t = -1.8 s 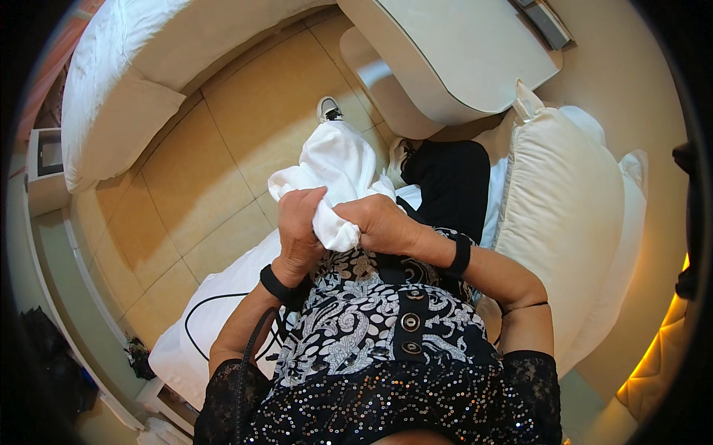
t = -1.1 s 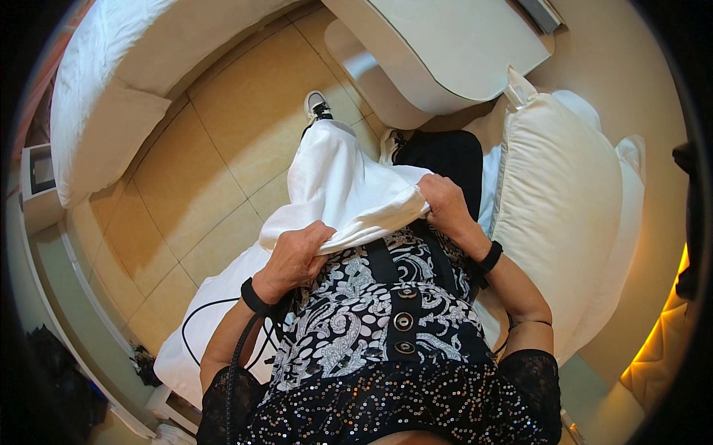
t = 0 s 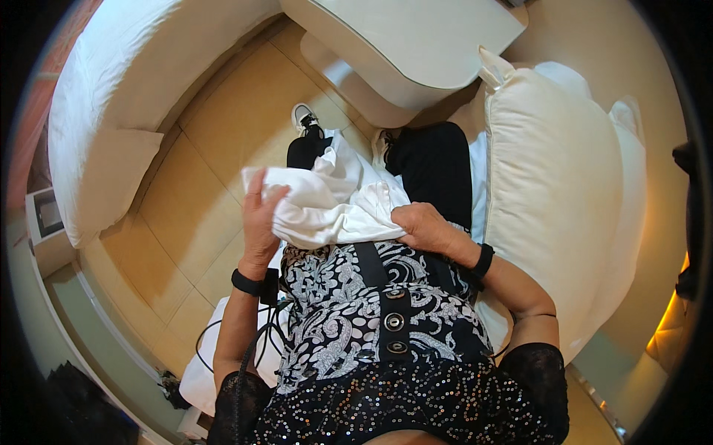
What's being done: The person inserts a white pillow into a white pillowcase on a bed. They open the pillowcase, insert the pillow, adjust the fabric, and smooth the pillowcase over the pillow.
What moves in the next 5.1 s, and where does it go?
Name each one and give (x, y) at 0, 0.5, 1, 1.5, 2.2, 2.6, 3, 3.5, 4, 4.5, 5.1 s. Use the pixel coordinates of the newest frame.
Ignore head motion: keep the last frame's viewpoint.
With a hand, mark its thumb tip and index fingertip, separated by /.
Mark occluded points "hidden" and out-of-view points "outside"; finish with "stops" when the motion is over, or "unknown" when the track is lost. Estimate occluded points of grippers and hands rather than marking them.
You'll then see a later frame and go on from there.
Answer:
white pillowcase: (332, 202) (315, 191) (326, 177) (369, 94) (378, 85) (383, 118) (340, 108) (342, 109) (349, 100) (327, 97) (353, 83)
left hand: (283, 201)/(276, 178) (251, 184)/(249, 171) (238, 182)/(230, 172) (215, 107)/(208, 93) (211, 102)/(208, 82) (315, 192)/(301, 145) (304, 129)/(302, 116) (213, 110)/(220, 92) (206, 106)/(210, 96) (185, 59)/(190, 52) (199, 62)/(183, 40)
right hand: (397, 232)/(399, 226) (383, 239)/(377, 231) (415, 179)/(417, 170) (482, 62)/(475, 46) (476, 41)/(468, 31) (429, 32)/(427, 15) (358, 57)/(358, 40) (455, 53)/(455, 43) (442, 55)/(434, 42) (440, 73)/(441, 60) (479, 49)/(460, 34)

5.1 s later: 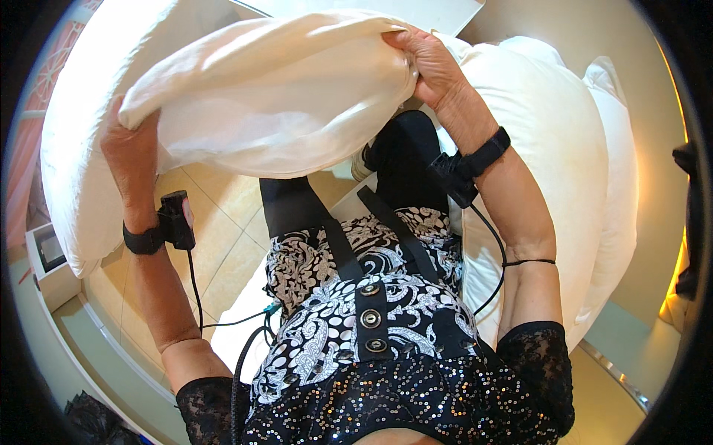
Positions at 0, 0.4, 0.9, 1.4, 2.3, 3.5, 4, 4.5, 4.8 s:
white pillowcase: (273, 95) (233, 111) (212, 139) (264, 95) (291, 99) (312, 94) (291, 80) (331, 88) (314, 94)
left hand: (153, 103)/(138, 87) (113, 101)/(121, 87) (174, 105)/(194, 76) (179, 89)/(174, 75) (228, 72)/(229, 56) (250, 98)/(253, 61) (191, 61)/(186, 33) (273, 118)/(269, 55) (241, 83)/(249, 66)
right hand: (386, 32)/(370, 24) (346, 131)/(337, 123) (241, 125)/(240, 102) (316, 30)/(316, 29) (300, 50)/(299, 49) (392, 35)/(387, 28) (378, 87)/(379, 65) (434, 34)/(416, 28) (381, 51)/(375, 37)

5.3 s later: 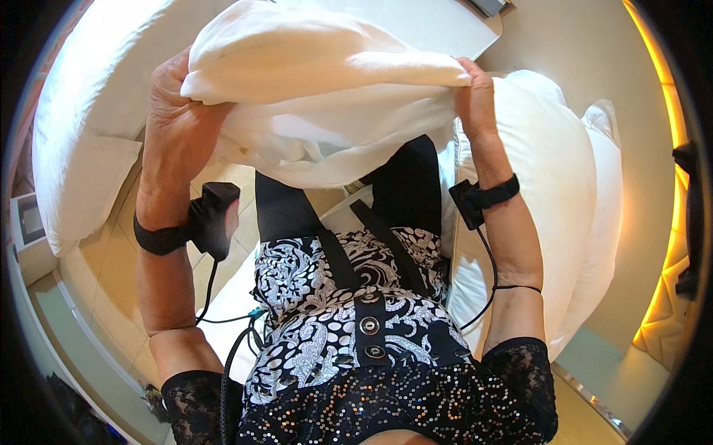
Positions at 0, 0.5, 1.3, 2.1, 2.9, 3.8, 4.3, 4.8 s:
white pillowcase: (323, 89) (330, 97) (304, 107) (352, 95) (374, 91) (343, 160) (351, 165) (302, 167)
left hand: (252, 82)/(256, 46) (206, 63)/(214, 49) (224, 90)/(255, 68) (268, 67)/(286, 42) (276, 67)/(284, 32) (287, 186)/(293, 175) (285, 185)/(279, 178) (240, 169)/(245, 163)
right hand: (447, 68)/(442, 66) (432, 82)/(422, 77) (346, 139)/(337, 116) (436, 109)/(425, 87) (495, 57)/(487, 46) (420, 137)/(424, 136) (406, 148)/(397, 144) (343, 156)/(336, 155)

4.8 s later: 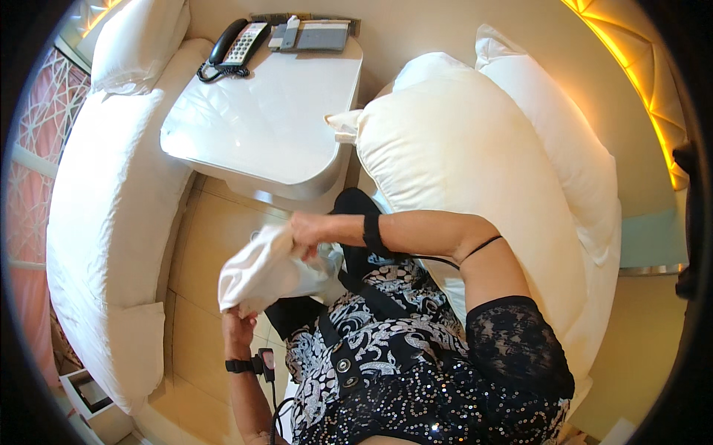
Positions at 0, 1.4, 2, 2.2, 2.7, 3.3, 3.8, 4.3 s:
white pillowcase: (270, 270) (324, 118) (296, 204) (286, 179) (261, 157) (279, 166) (270, 180) (272, 177)
cream bare pillow: (468, 178) (442, 224) (435, 278) (400, 280) (348, 289) (357, 251) (347, 266) (361, 272)
left hand: (231, 294)/(234, 287) (355, 160)/(356, 151) (254, 315)/(260, 297) (265, 292)/(264, 282) (204, 223)/(195, 205) (259, 253)/(255, 247) (276, 297)/(260, 289) (301, 287)/(288, 265)
right hand: (286, 248)/(282, 250) (464, 130)/(461, 127) (368, 229)/(359, 227) (337, 206)/(334, 200) (338, 92)/(337, 88) (381, 149)/(374, 146) (361, 169)/(353, 160) (361, 165)/(353, 158)

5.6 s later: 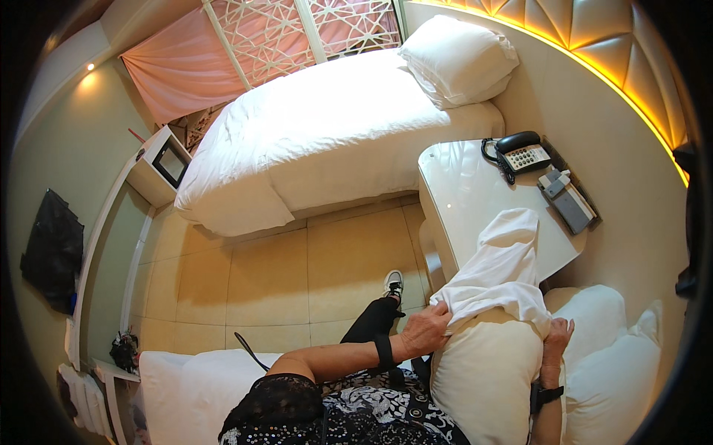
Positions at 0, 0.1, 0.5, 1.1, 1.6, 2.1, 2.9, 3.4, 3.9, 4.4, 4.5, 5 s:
white pillowcase: (499, 273) (502, 274) (501, 277) (500, 306) (504, 324) (510, 334) (510, 337) (508, 319) (506, 313) stops
cream bare pillow: (485, 373) (486, 374) (487, 375) (487, 397) (495, 414) (492, 428) (493, 423) (493, 411) (496, 403) stops
left hand: (448, 332)/(448, 321) (450, 333)/(450, 323) (457, 329)/(457, 314) (448, 359)/(448, 348) (465, 384)/(476, 372) (472, 412)/(493, 407) (434, 393)/(445, 388) (449, 387)/(449, 373) (458, 385)/(457, 373) stops
right hand: (545, 327)/(548, 325) (543, 327)/(546, 324) (535, 332)/(539, 328) (542, 356)/(548, 352) (550, 361)/(555, 350) (557, 353)/(561, 341) (564, 364)/(568, 357) (564, 323)/(554, 324) (551, 313)/(547, 308) (544, 315)/(539, 316) (545, 314)/(541, 315) (551, 318)/(545, 320)

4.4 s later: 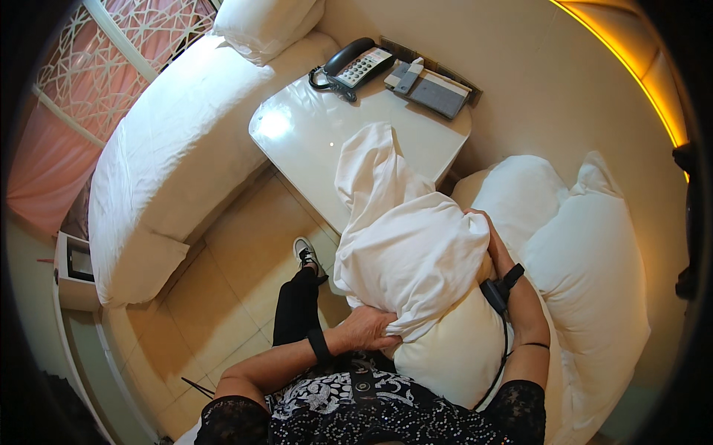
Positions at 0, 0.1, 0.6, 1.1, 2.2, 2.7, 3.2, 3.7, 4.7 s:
white pillowcase: (404, 245) (403, 245) (405, 242) (420, 267) (416, 266) (424, 265) (420, 270) (426, 281) (429, 271)
cream bare pillow: (449, 334) (449, 333) (448, 335) (463, 360) (450, 360) (452, 365) (455, 367) (470, 381) (449, 369)
left hand: (398, 340)/(391, 326) (398, 341)/(391, 327) (393, 340)/(387, 326) (369, 344)/(375, 328) (403, 351)/(405, 331) (416, 339)/(418, 315) (437, 363)/(434, 343) (454, 388)/(453, 373) (423, 330)/(419, 312)
right hand: (462, 216)/(457, 220) (461, 216)/(457, 219) (470, 217)/(465, 222) (511, 273)/(499, 263) (506, 268)/(496, 268) (496, 267)/(495, 265) (500, 267)/(500, 262) (495, 272)/(499, 265) (493, 275)/(497, 262)

